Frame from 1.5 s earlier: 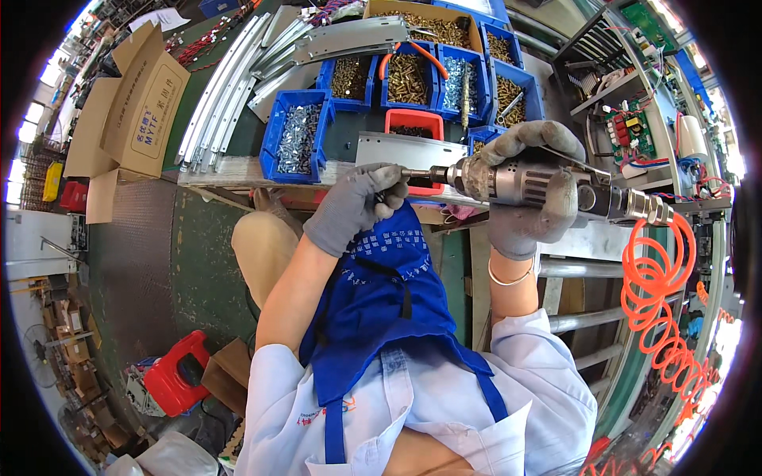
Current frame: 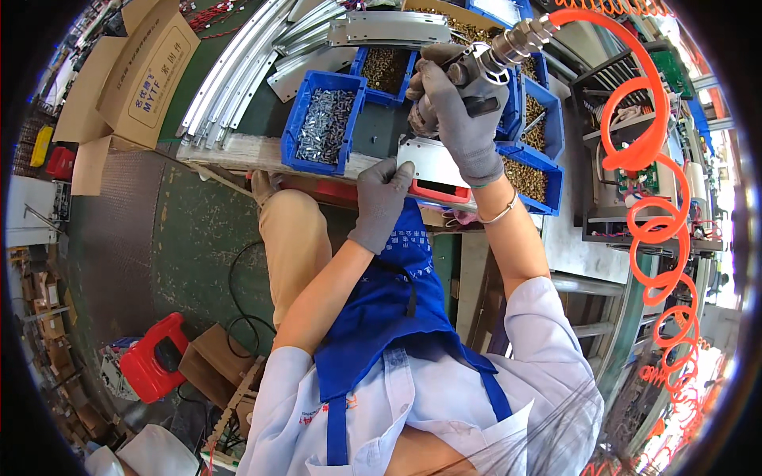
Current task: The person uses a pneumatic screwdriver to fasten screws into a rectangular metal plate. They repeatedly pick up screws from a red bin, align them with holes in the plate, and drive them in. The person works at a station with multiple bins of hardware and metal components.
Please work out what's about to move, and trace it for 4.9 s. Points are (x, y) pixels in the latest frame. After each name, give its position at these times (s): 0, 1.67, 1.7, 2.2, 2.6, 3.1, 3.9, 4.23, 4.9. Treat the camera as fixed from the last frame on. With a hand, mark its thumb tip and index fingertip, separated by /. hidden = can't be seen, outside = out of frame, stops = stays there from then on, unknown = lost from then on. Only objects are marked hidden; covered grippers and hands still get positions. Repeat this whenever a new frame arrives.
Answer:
pneumatic screwdriver with orange coiled hose: (464, 81) (533, 179) (533, 179) (509, 140) (494, 140) (451, 102) (553, 281) (544, 274) (545, 272)
rectangular metal plate: (443, 164) (468, 172) (468, 172) (468, 172) (453, 173) (449, 166) (405, 20) (406, 29) (406, 29)
left hand: (410, 166)/(409, 178) (386, 157)/(399, 166) (387, 156)/(400, 166) (408, 161)/(410, 151) (404, 140)/(408, 145) (397, 144)/(408, 141) (362, 7)/(353, 16) (347, 15)/(334, 17) (246, 58)/(238, 59)
right hand: (423, 72)/(423, 63) (526, 162)/(525, 125) (528, 162)/(524, 123) (512, 113)/(510, 96) (492, 113)/(484, 91) (404, 113)/(404, 95) (544, 296)/(534, 243) (553, 286)/(547, 236) (556, 283)/(539, 239)

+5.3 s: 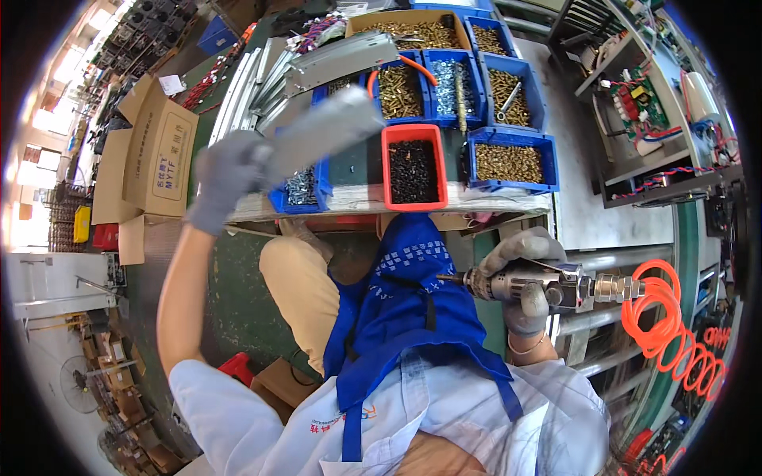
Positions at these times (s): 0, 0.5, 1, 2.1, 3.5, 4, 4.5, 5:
pneumatic screwdriver with orange coiled hose: (533, 284) (570, 282) (567, 234) (526, 151) (550, 171) (553, 193) (550, 185) (534, 154)
rectangular metal plate: (319, 133) (416, 182) stops
left hand: (266, 149)/(261, 144) (363, 160)/(375, 150) (421, 176)/(434, 181) (440, 179)/(446, 172) (422, 165)/(436, 156) (416, 160)/(431, 154) (419, 161)/(431, 165) (446, 172)/(447, 165)
right hand: (542, 300)/(522, 246) (584, 306)/(571, 238) (603, 262)/(600, 184) (516, 123)/(512, 108) (567, 146)/(559, 100) (582, 194)/(570, 127) (577, 176)/(569, 120) (542, 122)/(540, 98)

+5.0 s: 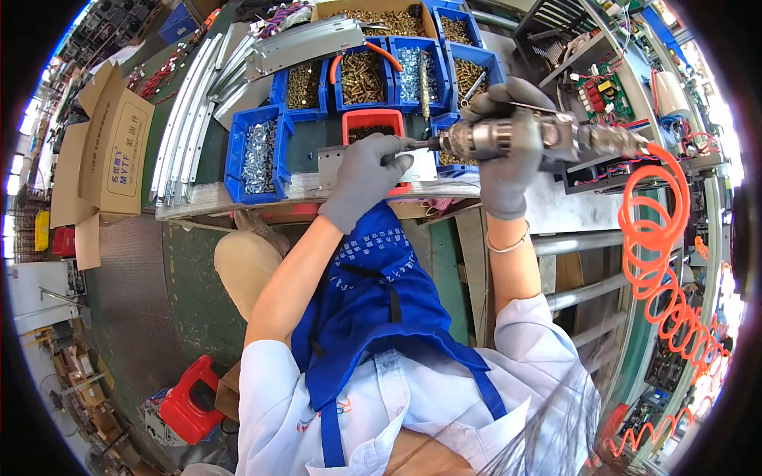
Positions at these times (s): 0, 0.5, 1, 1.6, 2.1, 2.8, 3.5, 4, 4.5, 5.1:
pneumatic screwdriver with orange coiled hose: (506, 138) (498, 145) (479, 121) (510, 175) (498, 167) (496, 177) (503, 144) (502, 141) (451, 127) (345, 88)
left hand: (412, 157)/(412, 151) (410, 167)/(413, 156) (408, 163)/(410, 152) (375, 165)/(388, 143) (380, 169)/(395, 147) (366, 150)/(380, 150) (368, 154)/(375, 171) (392, 165)/(391, 156) (318, 178)/(311, 174) (349, 175)/(351, 165)
right hand: (516, 107)/(514, 85) (481, 122)/(485, 100) (460, 103)/(456, 89) (533, 167)/(524, 105) (512, 161)/(505, 99) (531, 183)/(518, 107) (559, 124)/(528, 81) (537, 121)/(516, 87) (447, 101)/(444, 80) (309, 90)/(307, 77)

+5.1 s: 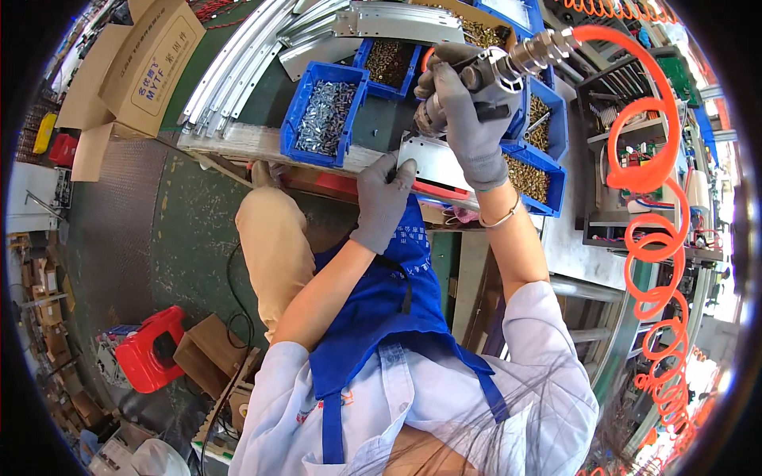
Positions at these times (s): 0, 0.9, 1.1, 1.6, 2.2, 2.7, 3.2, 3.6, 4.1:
pneumatic screwdriver with orange coiled hose: (470, 86) (522, 184) (527, 193) (524, 182) (508, 138) (460, 115) (524, 173) (553, 291) (543, 279)
rectangular metal plate: (445, 163) (456, 167) (456, 167) (456, 167) (446, 165) (443, 165) (439, 153) (407, 28) (399, 27)
left hand: (410, 164)/(412, 154) (379, 179)/(394, 172) (376, 179)/(387, 180) (381, 164)/(397, 164) (408, 136)/(396, 131) (412, 138)/(406, 128) (416, 128)/(407, 125) (369, 11)/(363, 11) (329, 5)/(316, 6)
right hand: (434, 70)/(437, 57) (534, 166)/(517, 114) (543, 184)/(524, 126) (539, 166)/(536, 123) (510, 111)/(506, 91) (425, 109)/(429, 90) (458, 150)/(467, 118) (538, 306)/(549, 249) (547, 292)/(526, 244)

